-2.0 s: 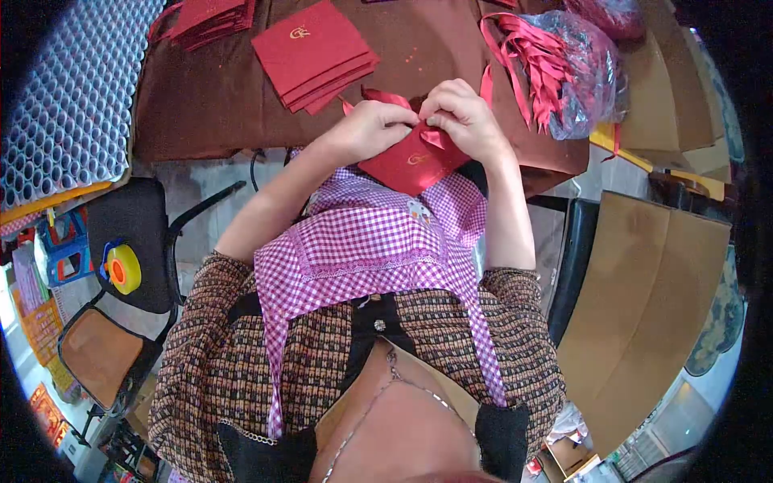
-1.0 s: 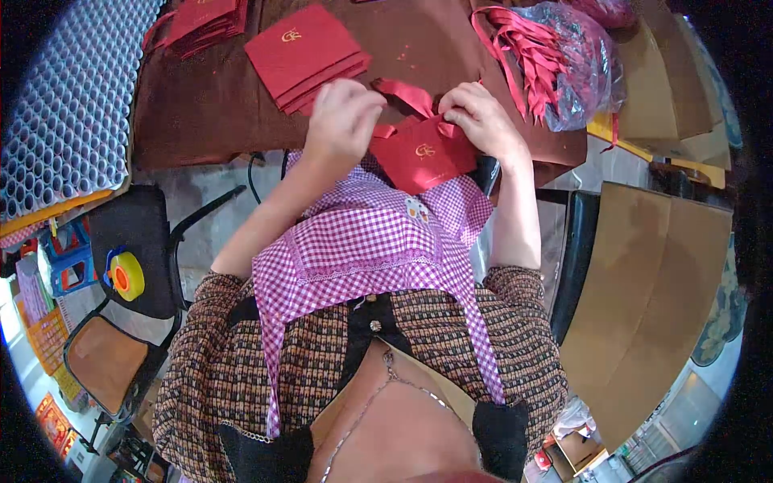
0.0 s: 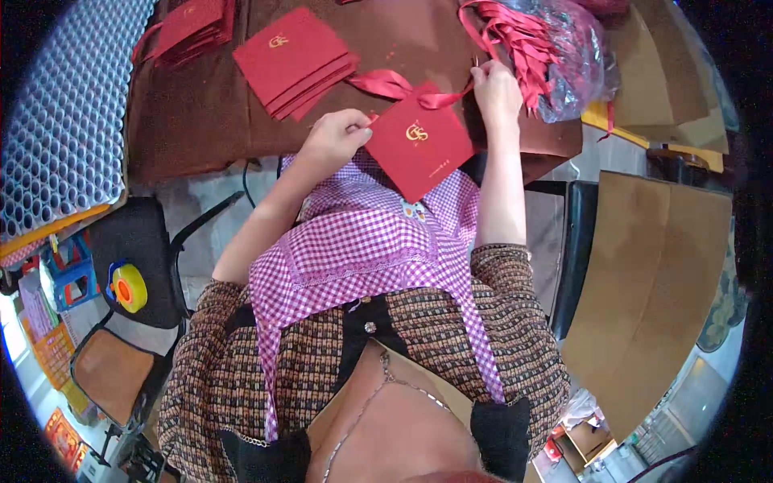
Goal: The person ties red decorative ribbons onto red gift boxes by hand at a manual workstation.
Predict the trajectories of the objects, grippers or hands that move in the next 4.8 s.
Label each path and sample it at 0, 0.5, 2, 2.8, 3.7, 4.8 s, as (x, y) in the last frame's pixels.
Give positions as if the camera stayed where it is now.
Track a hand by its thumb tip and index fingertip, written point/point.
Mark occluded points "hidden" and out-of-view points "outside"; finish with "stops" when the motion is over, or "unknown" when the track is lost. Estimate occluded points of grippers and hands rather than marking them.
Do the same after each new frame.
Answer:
red satin ribbon: (423, 97) (394, 87) (391, 87) (391, 86) (391, 87) (398, 86)
right hand: (473, 68)/(483, 70) (434, 116)/(427, 110) (390, 135)/(398, 136) (386, 135)/(394, 142) (384, 137)/(392, 139) (389, 142)/(398, 149)

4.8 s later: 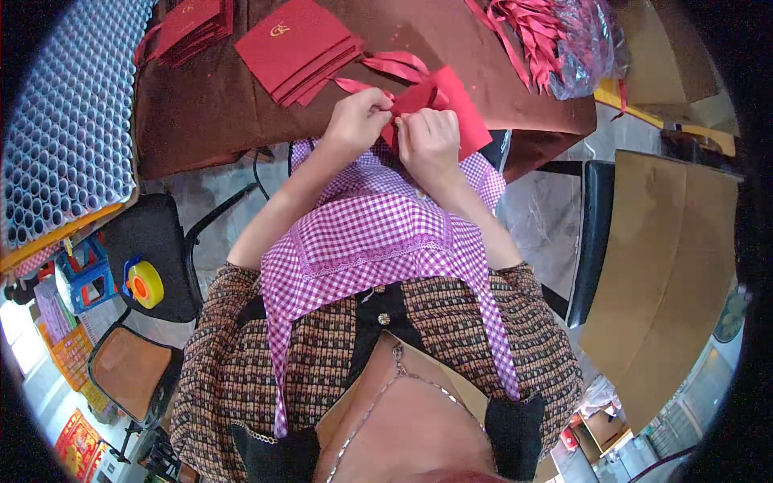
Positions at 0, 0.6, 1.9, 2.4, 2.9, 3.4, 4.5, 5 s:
red paper gift bag with gold logo: (442, 117) (444, 117) (445, 147) (452, 146) (444, 152) (455, 147) (468, 114) (467, 100)
red satin ribbon: (403, 66) (409, 68) (425, 101) (430, 95) (421, 110) (445, 99) (415, 110) (418, 95)
left hand: (386, 117)/(385, 108) (391, 117)/(391, 105) (427, 153)/(414, 127) (425, 144)/(415, 134) (434, 155)/(426, 146) (429, 151)/(423, 148) (409, 69)/(374, 14) (401, 122)/(403, 129)
right hand: (398, 122)/(408, 129) (406, 127)/(419, 112) (449, 131)/(445, 122) (453, 120)/(451, 112) (445, 133)/(442, 130) (451, 64)/(453, 68) (515, 130)/(505, 94) (516, 97)/(496, 75)

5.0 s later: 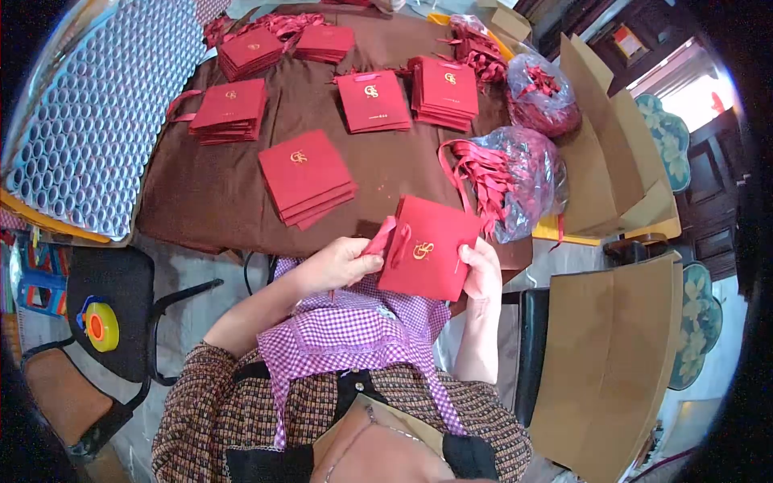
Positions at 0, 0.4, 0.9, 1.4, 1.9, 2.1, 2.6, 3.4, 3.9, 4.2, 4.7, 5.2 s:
red paper gift bag with gold logo: (430, 249) (448, 122) (369, 91) (375, 102) (373, 98) (371, 97) (372, 96) stops
red satin ribbon: (396, 243) (379, 130) (365, 67) (371, 71) (373, 72) (365, 72) (363, 73) (363, 73) (362, 73) hidden hidden hidden
left hand: (382, 261)/(381, 266) (299, 178)/(297, 155) (334, 88)/(328, 72) (370, 100)/(363, 78) (371, 70)/(360, 56) (352, 67)/(349, 73) (349, 75)/(344, 83) unknown
right hand: (465, 247)/(453, 230) (479, 126)/(473, 105) (379, 123)/(365, 101) (373, 129)/(372, 107) (384, 125)/(379, 103) (384, 124)/(378, 102) (378, 131)/(377, 100) unknown

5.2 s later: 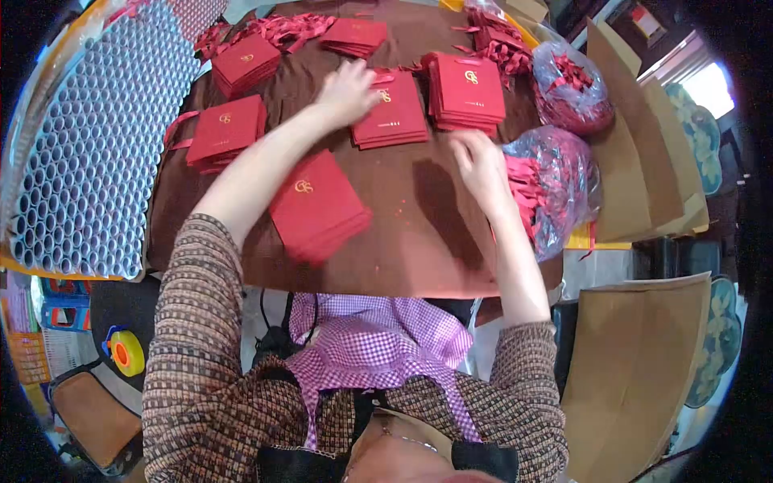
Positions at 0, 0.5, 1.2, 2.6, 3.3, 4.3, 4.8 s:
red paper gift bag with gold logo: (314, 199) (314, 199) (314, 199) (317, 200) (331, 211) (412, 277) (407, 280)
red satin ribbon: hidden hidden hidden (486, 219) (487, 238) (466, 249) (461, 247)
left hand: (373, 98)/(369, 79) (393, 130)/(389, 95) (394, 131)/(387, 98) (301, 182)/(285, 166) (312, 190)/(310, 174) (402, 257)/(399, 238) (399, 260)/(399, 237)
right hand: (456, 143)/(456, 137) (385, 74)/(397, 72) (386, 63)/(401, 63) (500, 254)/(503, 252) (496, 277)/(498, 256) (428, 256)/(431, 255) (418, 254)/(424, 255)

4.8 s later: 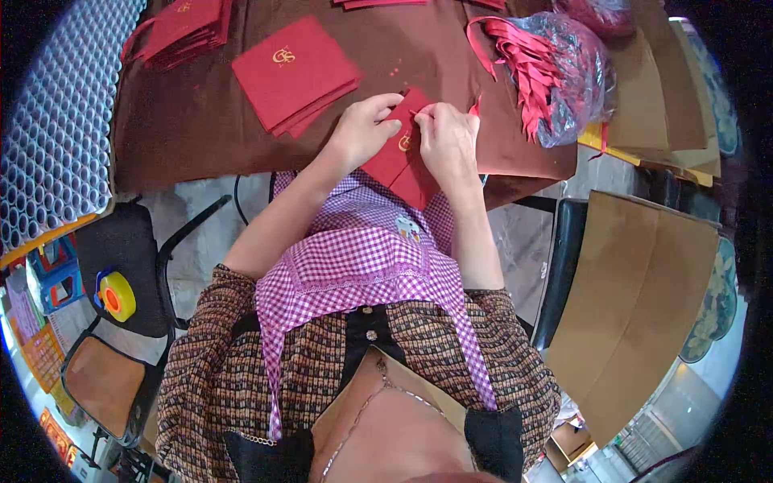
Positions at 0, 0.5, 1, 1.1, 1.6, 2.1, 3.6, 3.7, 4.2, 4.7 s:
red paper gift bag with gold logo: (408, 149) (403, 152) (404, 153) (404, 155) (403, 155) (403, 156) (410, 172) (410, 174) (408, 174) (424, 172)
red satin ribbon: (473, 110) (477, 118) (478, 117) (480, 118) (479, 119) (476, 124) (429, 153) (431, 154) (425, 157) (434, 139)
left hand: (398, 124)/(396, 99) (396, 126)/(396, 104) (395, 126)/(400, 105) (394, 128)/(400, 106) (395, 128)/(404, 109) (394, 130)/(400, 110) (397, 136)/(411, 136) (398, 136)/(409, 133) (396, 132)/(396, 130) (367, 103)/(371, 77)
right hand: (421, 115)/(428, 117) (415, 118)/(421, 120) (416, 124)/(422, 125) (422, 120)/(428, 121) (420, 118)/(426, 120) (412, 122)/(421, 124) (424, 122)/(417, 111) (423, 124)/(416, 114) (425, 129)/(421, 123) (453, 129)/(448, 123)

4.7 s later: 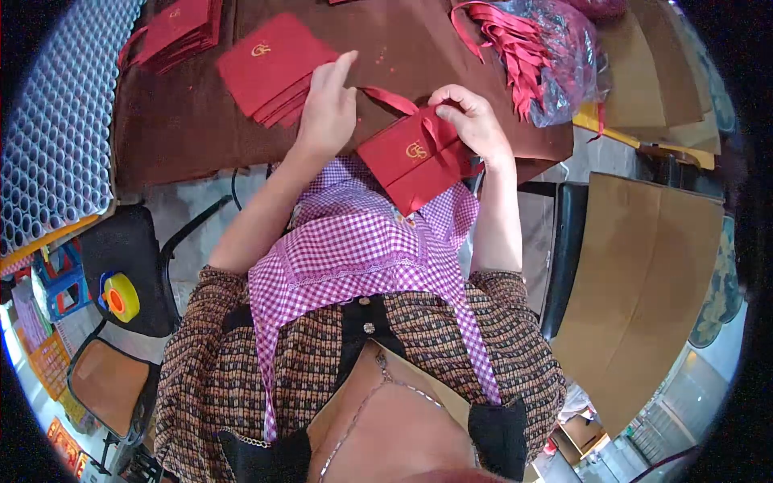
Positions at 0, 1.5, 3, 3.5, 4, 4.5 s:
red paper gift bag with gold logo: (417, 157) (433, 145) (424, 145) stops
red satin ribbon: (423, 122) (449, 125) (395, 99) stops
left hand: (353, 90)/(355, 64) (391, 123)/(394, 118) (380, 123)/(384, 114) (382, 124)/(386, 116) (382, 128)/(389, 123) (388, 125)/(393, 119)
right hand: (441, 111)/(435, 105) (518, 157)/(492, 150) (403, 132)/(404, 128) (401, 134)/(401, 129) (400, 132)/(404, 125) (404, 133)/(408, 127)

